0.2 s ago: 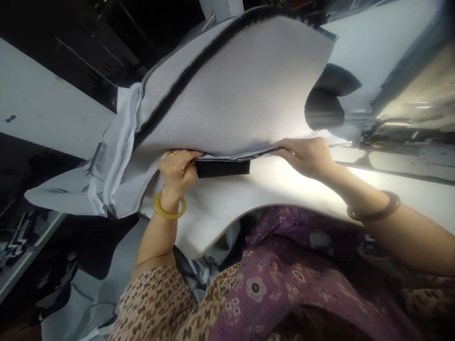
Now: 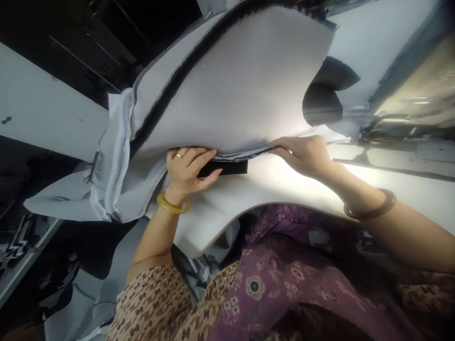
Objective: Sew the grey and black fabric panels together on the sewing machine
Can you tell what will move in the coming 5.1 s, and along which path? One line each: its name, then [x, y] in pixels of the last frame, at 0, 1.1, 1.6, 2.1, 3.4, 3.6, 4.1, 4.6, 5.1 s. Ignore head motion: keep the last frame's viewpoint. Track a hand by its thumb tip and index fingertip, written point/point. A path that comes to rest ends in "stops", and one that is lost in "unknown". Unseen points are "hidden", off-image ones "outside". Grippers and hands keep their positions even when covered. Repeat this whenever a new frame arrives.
grey and black fabric panel assembly: [213, 95] [247, 127] [213, 93] [178, 85] [256, 133] [260, 129] [267, 130] [276, 129] [272, 128]
left hand: [213, 166]/[214, 154] [216, 177]/[220, 165] [179, 127]/[174, 114] [169, 141]/[176, 139] [286, 185]/[296, 168] [282, 188]/[291, 171] [288, 177]/[288, 170] [296, 188]/[282, 187] [292, 186]/[280, 189]
right hand: [273, 148]/[267, 144] [306, 162]/[301, 158] [300, 123]/[298, 120] [251, 56]/[262, 56] [290, 206]/[288, 205] [282, 214]/[282, 213] [280, 222]/[288, 226] [266, 231]/[272, 224] [261, 225]/[268, 218]

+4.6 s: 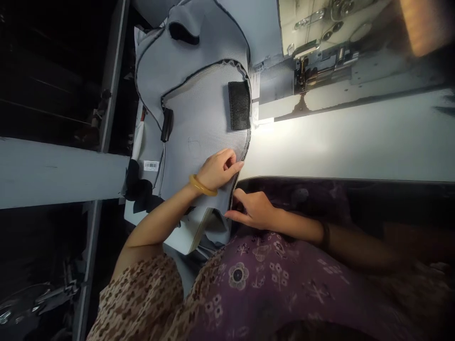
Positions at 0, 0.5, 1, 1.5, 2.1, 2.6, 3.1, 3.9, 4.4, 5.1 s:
grey and black fabric panel assembly: [196, 112] [195, 112] [194, 111] [189, 117] [182, 124] [180, 122] [183, 119] [168, 122] [170, 120] [170, 124]
dark thread snips: outside outside outside outside outside outside [375, 137] [225, 159] [237, 153] [231, 164]
left hand: [242, 163]/[231, 167] [242, 162]/[233, 169] [239, 156]/[234, 164] [244, 144]/[240, 154] [255, 196]/[254, 184] [255, 195]/[259, 189] [268, 182]/[257, 163] [213, 173]/[222, 161] [223, 164]/[226, 163] [229, 161]/[231, 165]
right hand: [223, 215]/[235, 204] [222, 209]/[232, 200] [227, 198]/[238, 199] [245, 167]/[249, 168] [293, 169]/[297, 170] outside unknown

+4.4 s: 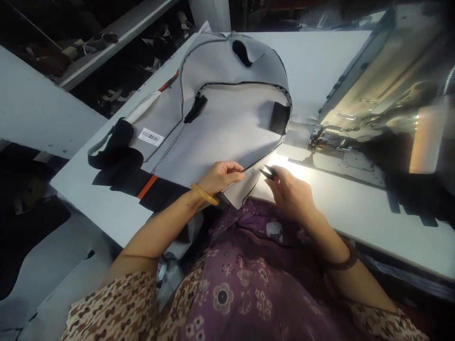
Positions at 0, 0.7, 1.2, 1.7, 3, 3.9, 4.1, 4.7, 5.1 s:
dark thread snips: [272, 174] [261, 181] stops
right hand: [265, 181]/[267, 172] [257, 185]/[260, 175] [257, 185]/[259, 175] [257, 185]/[261, 177] [260, 184]/[263, 179] [259, 184]/[261, 179] [260, 185]/[263, 181] [257, 184]/[261, 183] [258, 184]/[259, 187]

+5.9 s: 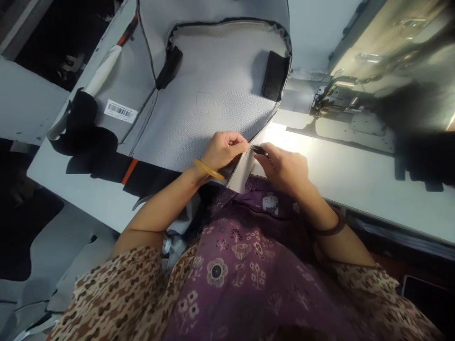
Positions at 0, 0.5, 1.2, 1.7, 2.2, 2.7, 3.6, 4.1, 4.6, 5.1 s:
left hand: [249, 145]/[247, 150] [249, 146]/[247, 150] [252, 144]/[248, 147] [251, 142]/[250, 146] [251, 142]/[250, 146] [251, 143]/[250, 146] [251, 142]/[250, 147] [255, 136]/[253, 140] stops

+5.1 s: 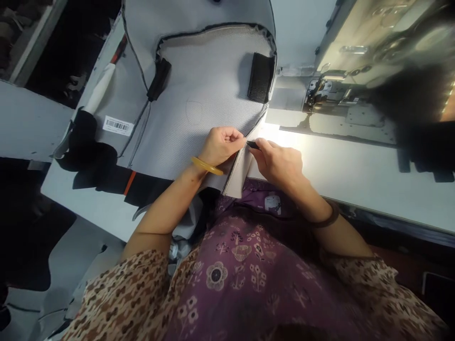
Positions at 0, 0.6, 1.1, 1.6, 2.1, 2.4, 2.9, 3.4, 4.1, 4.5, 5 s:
dark thread snips: [254, 145] [252, 145] [254, 148] [256, 146] [256, 142] [256, 141] [254, 141] [254, 143] [260, 138] stops
left hand: [244, 140]/[244, 144] [244, 141]/[243, 144] [244, 141]/[242, 144] [248, 136]/[246, 139] [247, 136]/[246, 140] [248, 135]/[246, 139] [247, 136]/[246, 139] [247, 137]/[246, 140] [251, 131]/[250, 135] stops
right hand: [252, 150]/[256, 148] [251, 149]/[256, 150] [250, 150]/[254, 153] [253, 150]/[258, 148] [253, 147]/[258, 146] [254, 147]/[259, 147] [252, 146]/[257, 146] [252, 146]/[255, 149] [257, 142]/[262, 142] stops

